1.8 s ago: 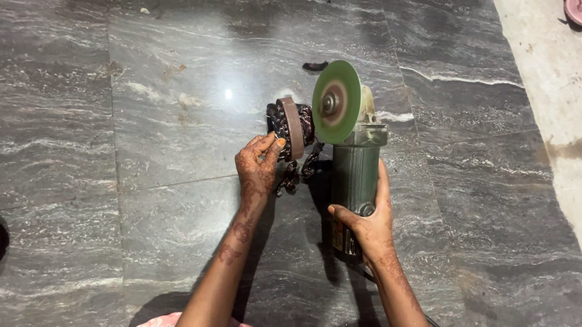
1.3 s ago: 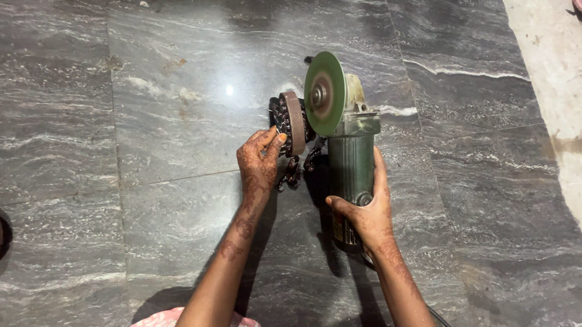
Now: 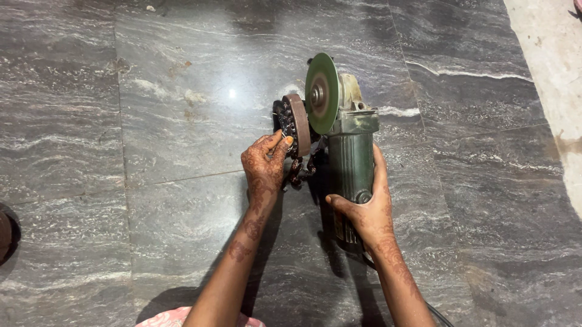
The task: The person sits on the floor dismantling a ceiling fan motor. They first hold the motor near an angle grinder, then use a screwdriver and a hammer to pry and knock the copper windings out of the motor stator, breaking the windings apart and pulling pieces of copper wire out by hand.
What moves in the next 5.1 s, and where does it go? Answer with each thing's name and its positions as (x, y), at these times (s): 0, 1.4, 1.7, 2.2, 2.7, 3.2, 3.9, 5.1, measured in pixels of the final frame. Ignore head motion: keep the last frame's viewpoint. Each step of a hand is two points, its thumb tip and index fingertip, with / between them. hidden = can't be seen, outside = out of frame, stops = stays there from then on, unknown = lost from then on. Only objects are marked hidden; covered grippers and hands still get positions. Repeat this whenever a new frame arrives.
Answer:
right hand: (326, 203)/(372, 142) (325, 208)/(373, 145) (325, 209)/(374, 147) (325, 206)/(375, 146) (328, 206)/(378, 145) (329, 207)/(377, 146) (327, 211)/(376, 151) (331, 210)/(377, 154)

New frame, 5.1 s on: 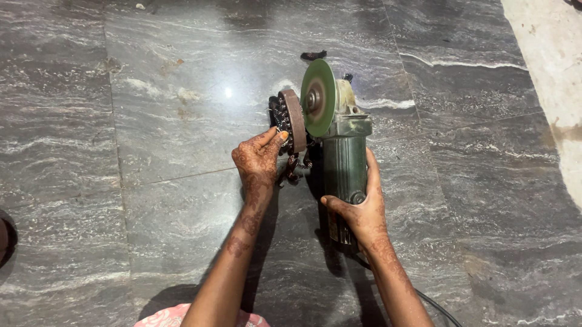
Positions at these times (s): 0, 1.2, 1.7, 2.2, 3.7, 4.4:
angle grinder with green disc: (342, 153) (405, 149) (428, 142) (435, 142) (400, 132) (400, 132)
motor stator with white slots: (291, 121) (271, 119) (282, 138) (282, 138) (257, 128) (267, 130)
dark bundle of winding scraps: hidden (275, 118) (281, 137) (281, 137) (259, 126) (268, 127)
left hand: (284, 134)/(274, 127) (249, 133)/(250, 130) (274, 187)/(262, 192) (406, 205)/(425, 184) (252, 146)/(230, 117) (263, 149)/(243, 119)
right hand: (320, 202)/(365, 146) (406, 172)/(382, 165) (437, 159)/(400, 154) (444, 161)/(406, 158) (248, 141)/(261, 135) (270, 139)/(272, 136)

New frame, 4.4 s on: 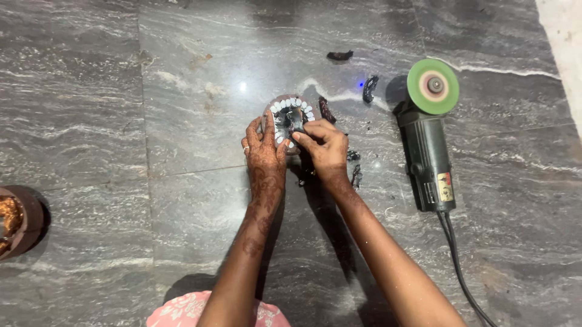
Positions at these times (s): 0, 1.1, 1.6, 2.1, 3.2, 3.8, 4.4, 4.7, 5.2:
motor stator with white slots: (290, 124) (296, 116) (300, 121) (306, 127) stops
dark bundle of winding scraps: (292, 121) (300, 119) (305, 126) (366, 122) hidden hidden hidden hidden hidden
left hand: (288, 144)/(270, 112) (294, 141)/(274, 102) (292, 146)/(285, 116) (295, 149)/(292, 119) (300, 151)/(295, 119) (302, 153)/(297, 121) (300, 151)/(291, 118) (298, 148)/(278, 109) (299, 150)/(290, 116)
right hand: (296, 135)/(298, 131) (312, 120)/(304, 124) (306, 137)/(300, 140) (356, 140)/(353, 140) (307, 140)/(311, 142) (306, 136)/(313, 135) (305, 126)/(307, 126) (318, 143)/(321, 146) (295, 126)/(299, 129)

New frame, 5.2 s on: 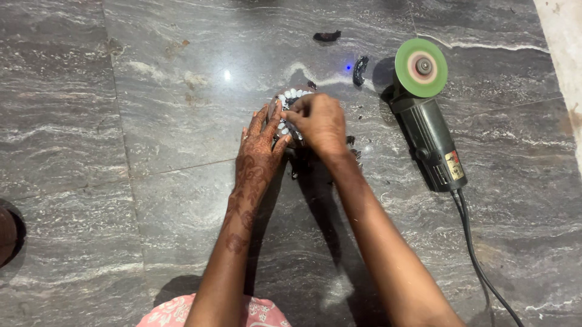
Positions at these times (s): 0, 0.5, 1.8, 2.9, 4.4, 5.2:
motor stator with white slots: (297, 116) (298, 109) (300, 63) (308, 91) (305, 132) (307, 130)
left hand: (293, 140)/(281, 103) (292, 147)/(278, 100) (300, 87)/(287, 59) (307, 118)/(304, 105) (309, 170)/(303, 143) (307, 163)/(306, 140)
right hand: (287, 113)/(292, 116) (298, 106)/(301, 100) (298, 47)/(297, 45) (309, 69)/(310, 71) (302, 104)/(304, 104) (303, 98)/(305, 101)

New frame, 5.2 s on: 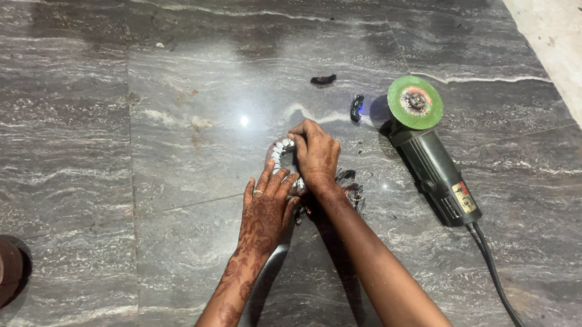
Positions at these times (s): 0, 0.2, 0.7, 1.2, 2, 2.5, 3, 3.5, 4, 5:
motor stator with white slots: (295, 165) (293, 167) (289, 172) (289, 173) (284, 178) (287, 176) (286, 176) (291, 179) stops
green-handled screwdriver: hidden hidden hidden hidden hidden hidden hidden hidden (48, 152) (266, 146)
left hand: (298, 201)/(296, 175) (292, 201)/(293, 179) (288, 206)/(290, 184) (279, 194)/(277, 188) (260, 191)/(241, 167) (269, 198)/(249, 175) (268, 198)/(249, 175) (263, 202)/(253, 182) (273, 218)/(274, 199) (259, 198)/(246, 168)
right hand: (292, 133)/(294, 136) (292, 137)/(293, 138) (287, 150)/(288, 148) (290, 200)/(290, 181) (271, 188)/(275, 178) (285, 182)/(274, 177) (279, 197)/(270, 189) (265, 211)/(279, 200) (329, 218)/(350, 190) (282, 139)/(273, 127)

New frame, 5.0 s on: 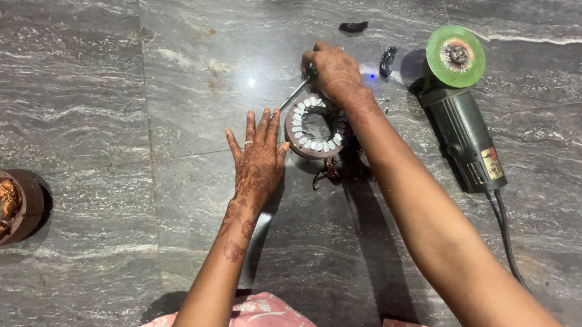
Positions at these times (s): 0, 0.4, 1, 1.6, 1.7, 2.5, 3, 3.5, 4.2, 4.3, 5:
motor stator with white slots: (316, 126) (315, 128) (317, 129) (317, 131) (317, 133) (317, 135) (318, 136) (323, 138) (323, 138) (323, 138) (348, 137)
green-handled screwdriver: (302, 84) (362, 73) (375, 110) (361, 125) (362, 129) (379, 157) (380, 158) (378, 154) (429, 161) (428, 162) (375, 185)
motor stator with copper windings: (14, 207) (14, 207) (14, 207) (14, 207) (14, 207) (14, 207) (14, 207) (14, 207) (97, 188) (139, 170) (283, 144)
left hand: (287, 143)/(276, 110) (309, 168)/(308, 138) (319, 166)/(310, 147) (317, 174)/(311, 149) (316, 174)/(310, 153) (319, 181)/(317, 157) (316, 181)/(315, 157) (310, 176)/(310, 128) (140, 174)/(94, 159) (167, 159)/(134, 144) (305, 177)/(317, 135)
right hand: (311, 85)/(303, 71) (350, 63)/(365, 52) (386, 74)/(390, 77) (350, 94)/(374, 95) (361, 91)/(379, 95) (378, 112)/(381, 118) (393, 103)/(398, 113) (377, 98)/(387, 107) (383, 102)/(393, 113) (381, 103)/(390, 113) (347, 183)/(354, 154)

